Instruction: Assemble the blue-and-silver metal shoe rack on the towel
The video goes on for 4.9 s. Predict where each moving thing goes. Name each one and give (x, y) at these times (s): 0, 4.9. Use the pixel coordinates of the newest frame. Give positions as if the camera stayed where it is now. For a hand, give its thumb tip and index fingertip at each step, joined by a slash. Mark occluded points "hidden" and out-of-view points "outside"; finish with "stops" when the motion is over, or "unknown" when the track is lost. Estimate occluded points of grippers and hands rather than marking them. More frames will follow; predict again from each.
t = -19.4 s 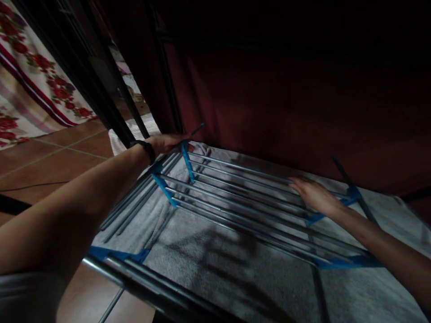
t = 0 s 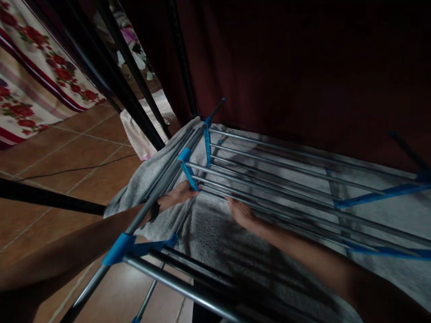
blue-and-silver metal shoe rack: (266, 199) (282, 202)
left hand: (200, 194)/(199, 192) (212, 192)/(210, 187)

